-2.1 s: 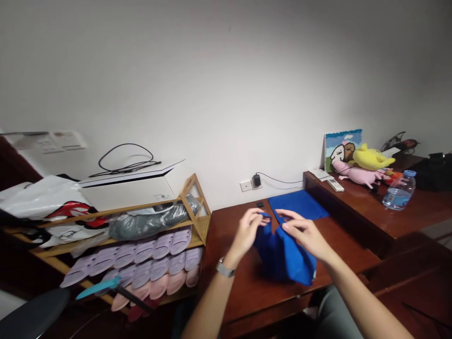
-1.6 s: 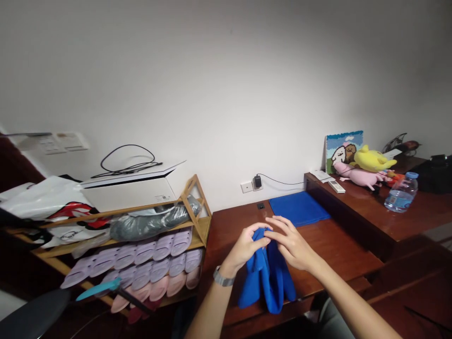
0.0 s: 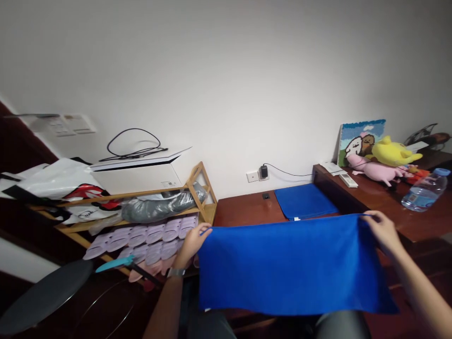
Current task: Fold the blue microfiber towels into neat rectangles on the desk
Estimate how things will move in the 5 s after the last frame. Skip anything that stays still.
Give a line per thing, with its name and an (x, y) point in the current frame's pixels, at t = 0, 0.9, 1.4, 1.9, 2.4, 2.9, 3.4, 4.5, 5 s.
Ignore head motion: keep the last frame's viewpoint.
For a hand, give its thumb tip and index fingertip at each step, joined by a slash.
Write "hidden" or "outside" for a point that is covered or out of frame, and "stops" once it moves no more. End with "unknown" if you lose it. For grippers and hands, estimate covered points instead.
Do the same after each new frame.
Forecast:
blue microfiber towel: (290, 267) (274, 254) (278, 258) stops
left hand: (211, 229)/(211, 227) (215, 237)/(217, 232) (224, 245)/(223, 236) (225, 247)/(224, 237) (225, 247)/(222, 237) (224, 243)/(221, 235) (235, 242)/(234, 232) unknown

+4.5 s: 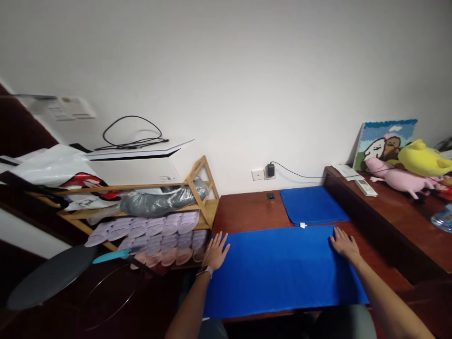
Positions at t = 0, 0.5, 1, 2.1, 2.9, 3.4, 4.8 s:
right hand: (332, 236)/(335, 229) (252, 247)/(253, 235) (330, 239)/(334, 230) (260, 244)/(261, 233) (331, 236)/(333, 228) (263, 242)/(262, 230) (252, 242)/(252, 231)

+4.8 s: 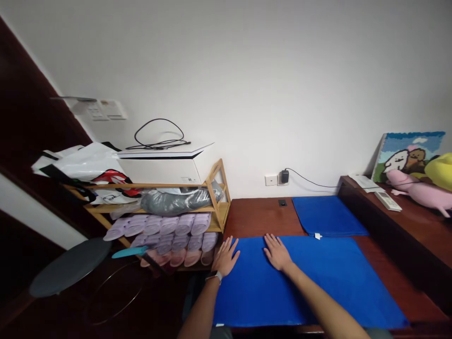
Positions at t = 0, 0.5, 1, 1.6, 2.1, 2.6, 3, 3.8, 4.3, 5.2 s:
left hand: (239, 251)/(238, 239) (239, 250)/(238, 237) (238, 250)/(238, 238) (250, 278)/(251, 261) (249, 276)/(250, 259) (241, 260)/(241, 249) (242, 254)/(242, 242) stops
right hand: (266, 248)/(265, 236) (322, 250)/(324, 239) (348, 245)/(354, 240) (252, 281)/(251, 264) (368, 294)/(366, 277) (351, 274)/(344, 259) (269, 259)/(268, 245) (349, 254)/(348, 243) (308, 242)/(306, 232) (342, 248)/(341, 242)

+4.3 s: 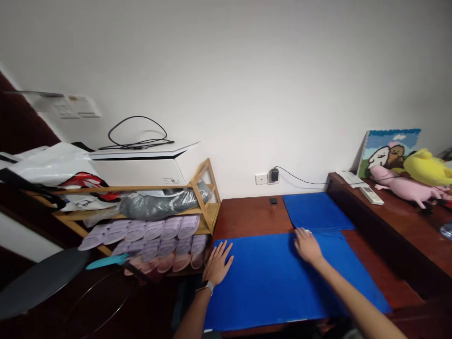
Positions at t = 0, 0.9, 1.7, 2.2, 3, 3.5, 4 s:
left hand: (231, 255)/(232, 242) (231, 254)/(232, 242) (265, 263)/(266, 250) (266, 258)/(268, 247) (233, 250)/(233, 238) stops
right hand: (297, 240)/(295, 230) (329, 244)/(329, 238) (239, 315)/(239, 311) (251, 305)/(250, 293) (259, 248)/(259, 235) (318, 241)/(318, 232) (336, 243)/(336, 234)

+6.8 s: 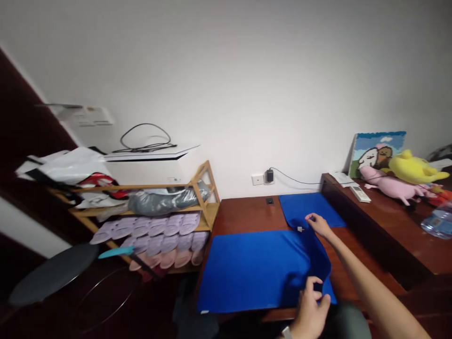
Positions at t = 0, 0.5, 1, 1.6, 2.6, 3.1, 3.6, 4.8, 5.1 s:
blue microfiber towel: (268, 268) (242, 278) (241, 277) (227, 273) (246, 280) (260, 290) (259, 270) stops
left hand: (330, 300)/(323, 286) (206, 305)/(210, 307) (198, 313)/(203, 315) (177, 298)/(180, 302) (191, 245)/(188, 242) (195, 263)/(190, 261) (227, 233)/(228, 234) (236, 292)/(233, 276) (256, 273)/(257, 259)
right hand: (308, 219)/(306, 220) (222, 234)/(219, 235) (217, 243)/(214, 244) (224, 222)/(224, 220) (305, 234)/(301, 225) (332, 248)/(331, 244) (277, 224)/(275, 222) (287, 281)/(287, 262) (290, 283)/(290, 265)

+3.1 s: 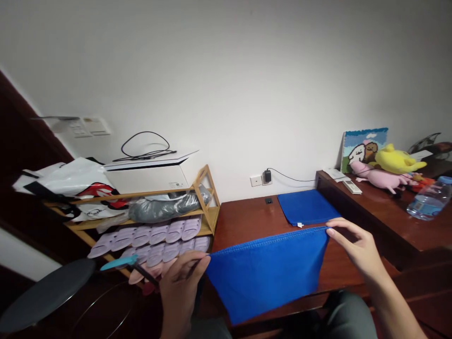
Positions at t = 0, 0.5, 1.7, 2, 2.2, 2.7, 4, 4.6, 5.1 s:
blue microfiber towel: (270, 273) (264, 266) stops
left hand: (207, 257)/(201, 257) (230, 234)/(231, 235) (243, 291)/(239, 276) (261, 270)/(261, 257) (273, 268)/(273, 253) (279, 242)/(280, 232) (243, 239)/(239, 228) (269, 238)/(264, 228) (241, 240)/(235, 231)
right hand: (329, 231)/(328, 229) (278, 220)/(276, 219) (292, 275)/(290, 257) (294, 276)/(293, 260) (286, 246)/(286, 235) (283, 236)/(282, 227) stops

